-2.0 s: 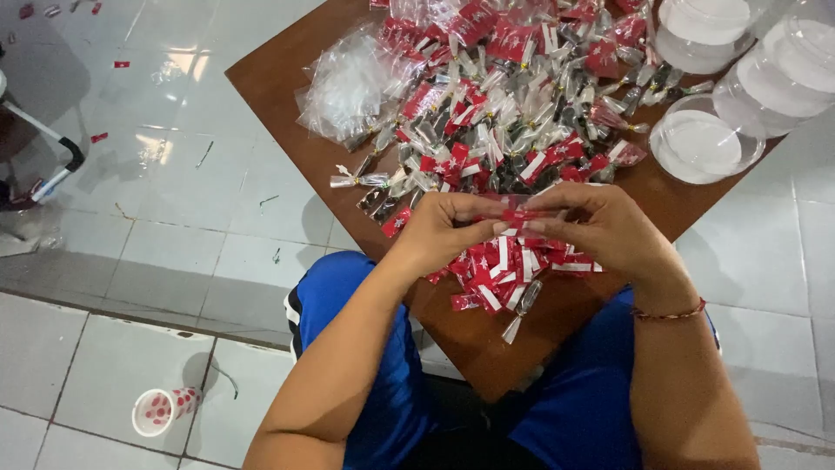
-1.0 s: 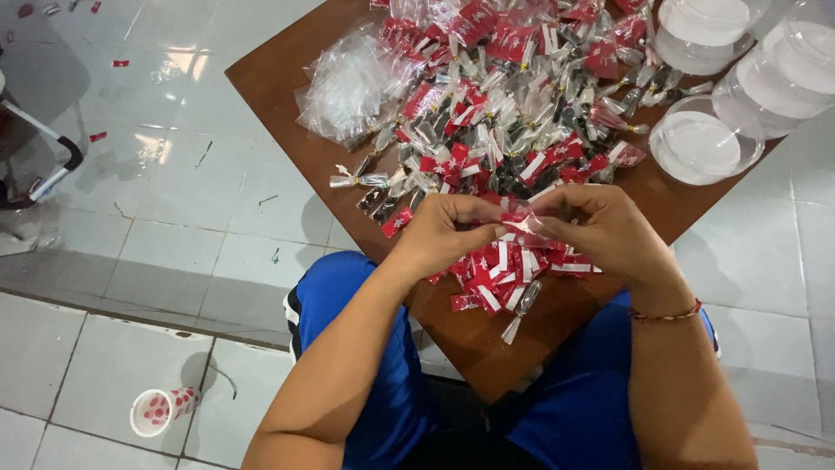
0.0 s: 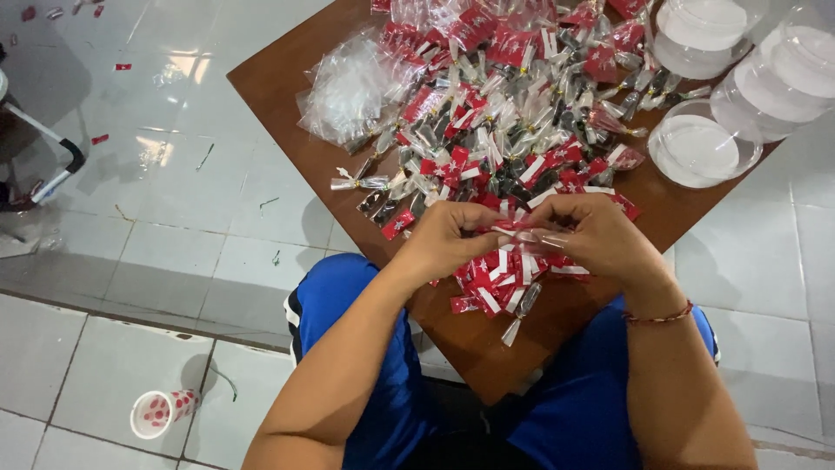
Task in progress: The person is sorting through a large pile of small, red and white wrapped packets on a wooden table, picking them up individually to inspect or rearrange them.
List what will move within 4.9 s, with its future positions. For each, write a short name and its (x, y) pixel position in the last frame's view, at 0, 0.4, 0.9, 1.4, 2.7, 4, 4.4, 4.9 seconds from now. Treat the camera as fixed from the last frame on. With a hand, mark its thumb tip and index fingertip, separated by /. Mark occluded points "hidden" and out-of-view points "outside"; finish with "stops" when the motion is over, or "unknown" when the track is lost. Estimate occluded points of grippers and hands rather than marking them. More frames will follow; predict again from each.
clear plastic bag with red and white packets: (524, 236) (521, 234) (520, 233) (512, 233) (488, 196) (512, 213) (512, 218) (519, 226)
small red and white packet: hidden hidden hidden hidden (557, 179) (535, 189) (532, 195) (520, 201)
left hand: (506, 244)/(513, 225) (505, 240)/(509, 227) (509, 242)/(514, 227) (512, 227)/(518, 206) (475, 197)/(472, 176) (493, 218)/(493, 201) (505, 224)/(507, 204) (499, 229)/(505, 203)
right hand: (523, 235)/(518, 229) (527, 232)/(524, 232) (529, 227)/(519, 221) (519, 242)/(511, 219) (555, 181)/(560, 170) (542, 196)/(564, 181) (535, 203)/(556, 172) (529, 208)/(539, 193)

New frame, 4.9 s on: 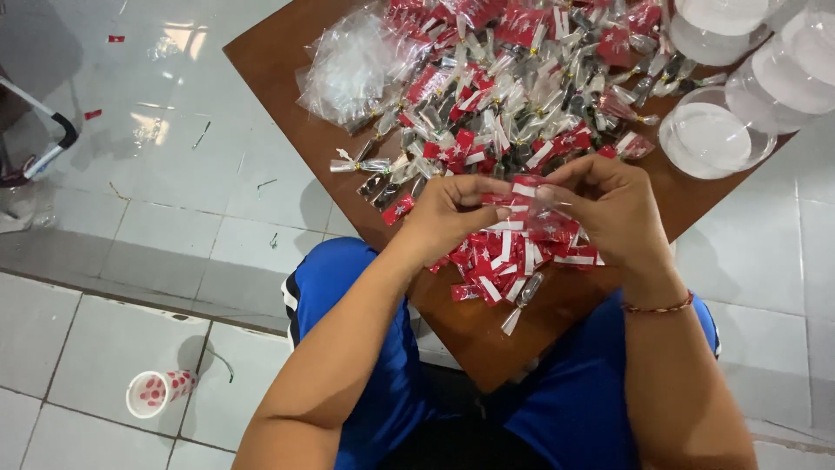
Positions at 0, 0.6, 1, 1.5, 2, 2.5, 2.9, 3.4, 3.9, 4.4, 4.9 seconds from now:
clear plastic bag with red and white packets: (524, 213) (526, 216) (527, 219) (526, 219) (528, 224) (524, 191) (530, 181) (517, 190) (513, 194) (525, 189) (495, 172)
small red and white packet: (527, 187) (526, 191) (519, 193) (514, 193) (511, 198) hidden hidden hidden hidden hidden hidden
left hand: (504, 215)/(512, 188) (508, 204)/(511, 187) (515, 211)/(518, 194) (509, 213)/(512, 203) (509, 219)/(514, 209) (512, 194)/(514, 178) (512, 188)/(509, 171) (521, 213)/(516, 173) (512, 215)/(514, 187) (500, 187)/(490, 156) (499, 182)/(505, 155)
right hand: (536, 194)/(547, 179) (536, 201)/(531, 181) (531, 198)/(535, 181) (524, 202)/(531, 188) (527, 202)/(535, 189) (586, 154)/(563, 139) (565, 157)/(562, 150) (526, 198)/(538, 157) (525, 187)/(532, 168) (553, 169)/(553, 161) (522, 171)/(506, 160)

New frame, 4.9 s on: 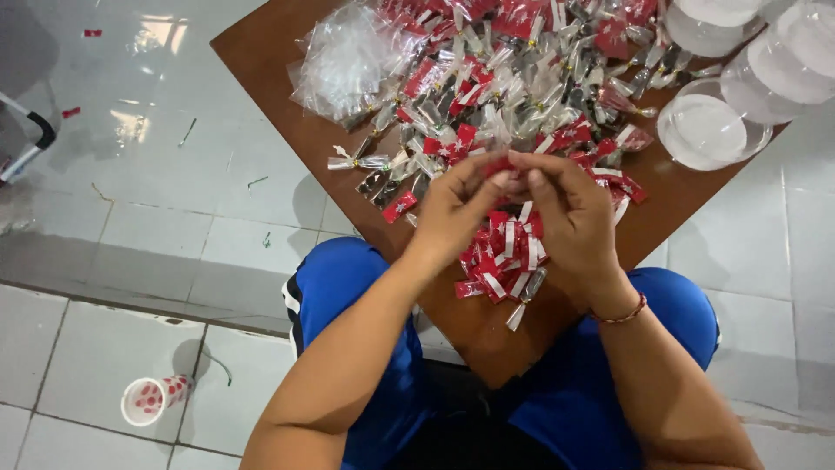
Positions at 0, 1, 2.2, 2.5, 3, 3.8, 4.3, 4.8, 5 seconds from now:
clear plastic bag with red and white packets: (504, 170) (513, 121) outside hidden hidden hidden hidden hidden hidden
empty clear plastic bag: hidden hidden hidden hidden (349, 60) (549, 183) (542, 203) (510, 207) (504, 204)
left hand: (508, 180)/(512, 152) (494, 116)/(490, 118) outside (371, 52)/(347, 32) (340, 86)/(347, 51) (547, 210)/(564, 136) (531, 197)/(526, 191) (503, 182)/(511, 215) (498, 189)/(508, 226)
right hand: (532, 169)/(515, 157) (565, 185)/(566, 158) (515, 229)/(504, 211) (512, 229)/(500, 208) (510, 230)/(498, 208) (559, 177)/(551, 174) (573, 168)/(555, 153) (516, 188)/(525, 208) (500, 210)/(510, 223)

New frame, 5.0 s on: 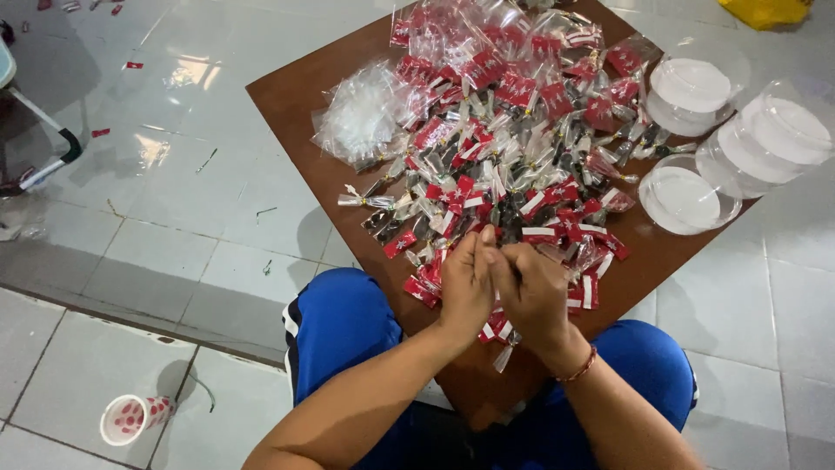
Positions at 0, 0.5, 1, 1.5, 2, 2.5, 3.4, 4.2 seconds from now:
empty clear plastic bag: (492, 248) (500, 249) (531, 256) (524, 266) (521, 263) (516, 257) stops
left hand: (487, 234)/(495, 268) (489, 232)/(499, 267) (512, 281)/(520, 277) (510, 280)/(529, 272) (506, 258)/(516, 249) (502, 237)/(509, 236) stops
right hand: (488, 253)/(497, 266) (513, 231)/(514, 250) (508, 266)/(521, 219) (528, 234)/(526, 264) (522, 234)/(521, 227) (522, 235)/(522, 235) stops

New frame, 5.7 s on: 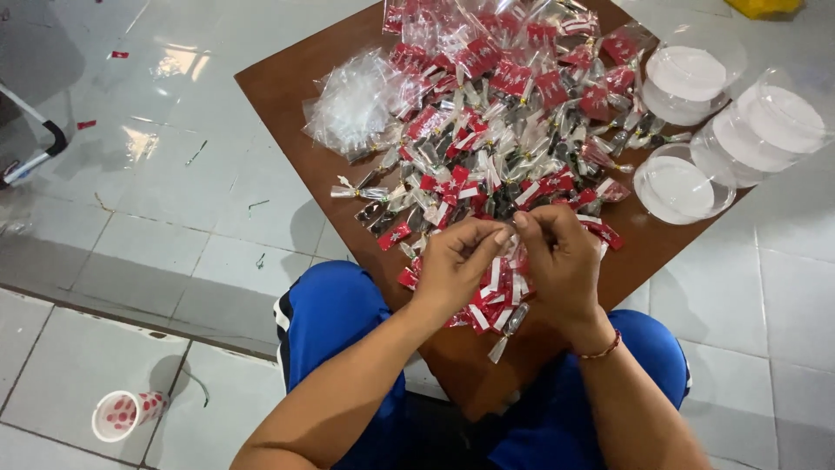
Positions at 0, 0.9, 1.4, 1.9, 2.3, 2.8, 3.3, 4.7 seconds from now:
left hand: (507, 234)/(510, 232) (507, 231)/(510, 229) (500, 234)/(504, 230) (501, 241)/(508, 238) (501, 242)/(508, 241) (504, 246)/(514, 243) (501, 243)/(513, 241) (485, 224)/(498, 216)
right hand: (522, 212)/(524, 227) (522, 217)/(521, 229) (522, 217)/(520, 234) (510, 216)/(511, 232) (519, 217)/(520, 234) (512, 220)/(513, 232) (506, 226)/(509, 241) (525, 213)/(517, 211)

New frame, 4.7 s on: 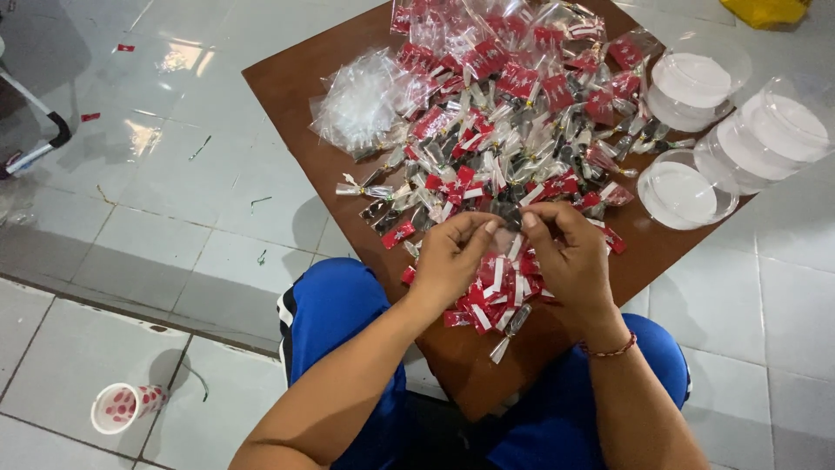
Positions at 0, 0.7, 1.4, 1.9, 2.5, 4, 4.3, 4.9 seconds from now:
empty clear plastic bag: (508, 238) (504, 245) (509, 242) (509, 240) (508, 247) (486, 228) (496, 225) (497, 226)
left hand: (490, 225)/(503, 218) (503, 227)/(512, 228) (503, 232)/(511, 227) (498, 239)/(507, 232) (507, 247)/(509, 231) (492, 236)/(491, 221) (492, 229)/(488, 222) (491, 226)/(494, 218)
right hand: (530, 215)/(522, 213) (511, 224)/(509, 221) (517, 221)/(514, 223) (512, 228)/(522, 210) (505, 239)/(517, 236) (452, 269)/(451, 257) (399, 340)/(403, 327) (430, 297)/(448, 275)

